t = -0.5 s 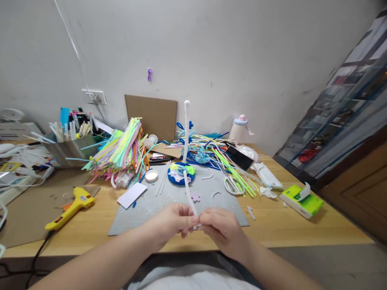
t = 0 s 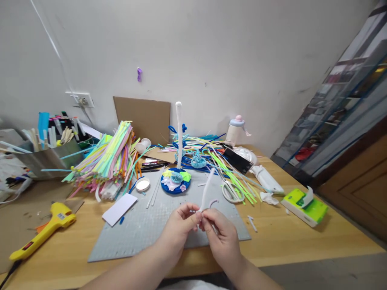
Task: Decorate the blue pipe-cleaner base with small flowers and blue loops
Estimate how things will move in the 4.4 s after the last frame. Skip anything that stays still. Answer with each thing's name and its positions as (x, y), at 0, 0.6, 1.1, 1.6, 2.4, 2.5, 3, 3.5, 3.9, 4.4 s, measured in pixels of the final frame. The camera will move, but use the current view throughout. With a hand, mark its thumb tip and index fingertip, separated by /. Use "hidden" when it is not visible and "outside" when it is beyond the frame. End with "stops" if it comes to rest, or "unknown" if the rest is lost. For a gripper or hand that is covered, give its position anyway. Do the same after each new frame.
white pipe cleaner: (206, 189) (204, 198) (204, 195) (217, 187) (229, 214) (229, 214) (229, 205) (227, 187) stops
scissors with pale green handles: (230, 189) (227, 188) (248, 186) (220, 231) (231, 229) (232, 228) (233, 220) (232, 214) (229, 206) (230, 208)
left hand: (203, 213)/(200, 211) (197, 199)/(190, 201) (197, 202)/(193, 202) (193, 189)/(191, 194) (212, 210)/(205, 215) (213, 209)/(206, 215) (220, 198)/(213, 202) (220, 196)/(212, 198) (169, 223)/(171, 228) (162, 236)/(166, 239)
right hand: (203, 222)/(196, 219) (228, 192)/(231, 188) (253, 188)/(241, 186) (224, 268)/(218, 231) (233, 241)/(221, 237) (235, 236)/(222, 238) (225, 219)/(228, 227) (224, 214)/(230, 222) (223, 204)/(228, 212) (222, 205)/(227, 212)

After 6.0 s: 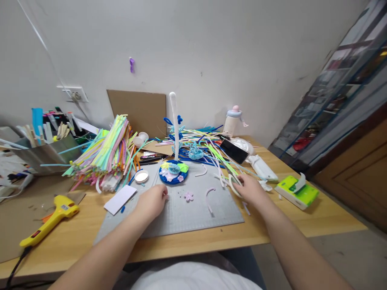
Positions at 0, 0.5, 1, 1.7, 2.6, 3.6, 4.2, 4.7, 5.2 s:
white pipe cleaner: (221, 178) (221, 178) (221, 178) (222, 177) (203, 197) (186, 205) (181, 203) stops
scissors with pale green handles: (235, 182) (238, 170) (234, 177) stops
small white pipe-cleaner coil: hidden (170, 193) hidden hidden (164, 198) stops
left hand: (167, 196)/(166, 196) (171, 192)/(171, 192) (172, 199)/(173, 201) (180, 206)/(181, 208) (190, 205)/(191, 209) (185, 206)/(184, 208) (181, 201)/(182, 203) (182, 201)/(182, 203) (185, 205)/(183, 208)
right hand: (233, 184)/(233, 183) (240, 173)/(238, 170) (229, 180)/(226, 178) (231, 177)/(228, 175) (200, 198)/(202, 198) (190, 207)/(187, 211) (189, 213)/(186, 221) (189, 213)/(186, 218) (186, 205)/(186, 211)

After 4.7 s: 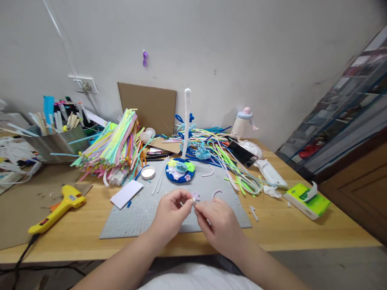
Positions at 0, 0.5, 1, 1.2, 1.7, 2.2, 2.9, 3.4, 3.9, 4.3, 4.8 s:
white pipe cleaner: (195, 203) (197, 205) (187, 213) (205, 205) (201, 213) (197, 214) (204, 261) (193, 250) (194, 238) (198, 227) (196, 250)
left hand: (193, 200)/(192, 202) (197, 205)/(195, 208) (195, 211)/(197, 215) (198, 212)/(198, 215) (194, 215)/(198, 215) (195, 237)/(203, 234) (210, 264)/(208, 266) (202, 234)/(193, 250) (204, 245)/(200, 248) (195, 224)/(194, 223) (203, 255)/(195, 255)
right hand: (200, 213)/(196, 218) (198, 205)/(197, 210) (202, 212)/(199, 215) (201, 204)/(203, 206) (199, 209)/(197, 210) (202, 229)/(202, 231) (207, 270)/(201, 269) (206, 243)/(201, 249) (198, 250)/(203, 251) (200, 240)/(204, 241) (199, 258)/(197, 262)

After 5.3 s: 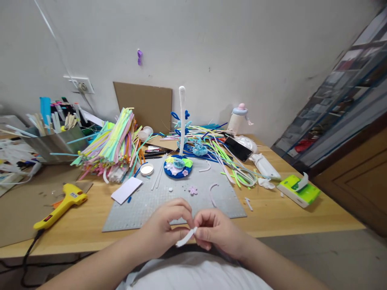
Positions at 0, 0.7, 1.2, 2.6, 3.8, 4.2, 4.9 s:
white pipe cleaner: (187, 238) (201, 197) (199, 195) (203, 178) hidden hidden hidden
scissors with pale green handles: (242, 173) (242, 173) (242, 173) (236, 214) (234, 206) (230, 198) (224, 177)
left hand: (196, 232)/(193, 233) (201, 207)/(195, 206) (197, 198)/(194, 204) (198, 181)/(196, 183) (222, 184)/(214, 186) (222, 180)/(213, 182) (156, 213)/(157, 218)
right hand: (195, 233)/(198, 234) (198, 207)/(197, 211) (208, 199)/(207, 194) (236, 222)/(228, 226) (222, 201)/(230, 215) (220, 194)/(226, 208) (223, 178)/(226, 183)

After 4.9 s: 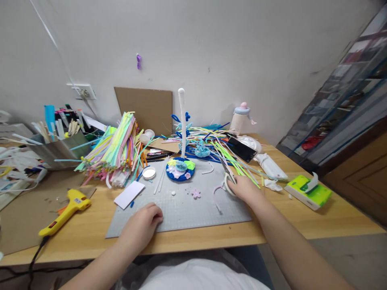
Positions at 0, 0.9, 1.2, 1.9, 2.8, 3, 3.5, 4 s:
small white pipe-cleaner coil: hidden hidden hidden hidden hidden hidden (168, 209) (182, 181)
left hand: (159, 217)/(161, 222) (162, 220)/(165, 225) (163, 220)/(166, 223) (166, 222)/(165, 218) (166, 224)/(162, 218) (165, 223)/(162, 217) (170, 210)/(168, 211) (182, 178)/(183, 180)
right hand: (228, 180)/(231, 185) (239, 188)/(238, 189) (234, 190)/(232, 193) (214, 210)/(211, 215) (263, 166)/(268, 162) (244, 180)/(246, 170) (206, 201)/(202, 199) (185, 178)/(185, 178)

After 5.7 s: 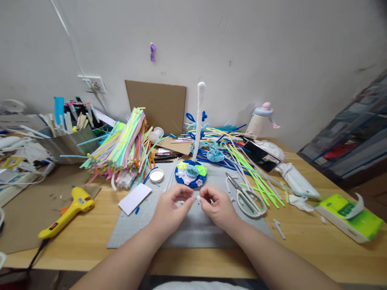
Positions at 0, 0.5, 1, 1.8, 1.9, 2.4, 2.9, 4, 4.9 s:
yellow hot glue gun: (71, 210) (73, 209) (153, 236) (170, 235) (171, 235) (170, 235) (171, 234) (164, 241) (164, 241)
small white pipe-cleaner coil: (198, 198) (201, 199) (205, 204) (204, 208) (205, 208) (204, 208) (203, 210) (222, 177) (218, 201)
small lilac flower: (208, 205) (208, 205) (208, 205) (208, 205) (208, 205) (208, 205) (208, 205) (208, 205) (204, 197)
left hand: (189, 197)/(189, 194) (80, 213)/(68, 211) (173, 242)/(171, 230) (171, 250)/(182, 240) (171, 249)/(182, 241) (171, 247)/(179, 246) (172, 245)/(178, 242) (182, 203)/(186, 195) (214, 203)/(211, 194)
right hand: (202, 200)/(202, 201) (205, 201)/(205, 203) (203, 205)/(207, 206) (205, 208)/(208, 210) (206, 208)/(208, 210) (206, 210)/(208, 211) (206, 210)/(209, 212) (222, 177)/(224, 177) (215, 201)/(219, 203)

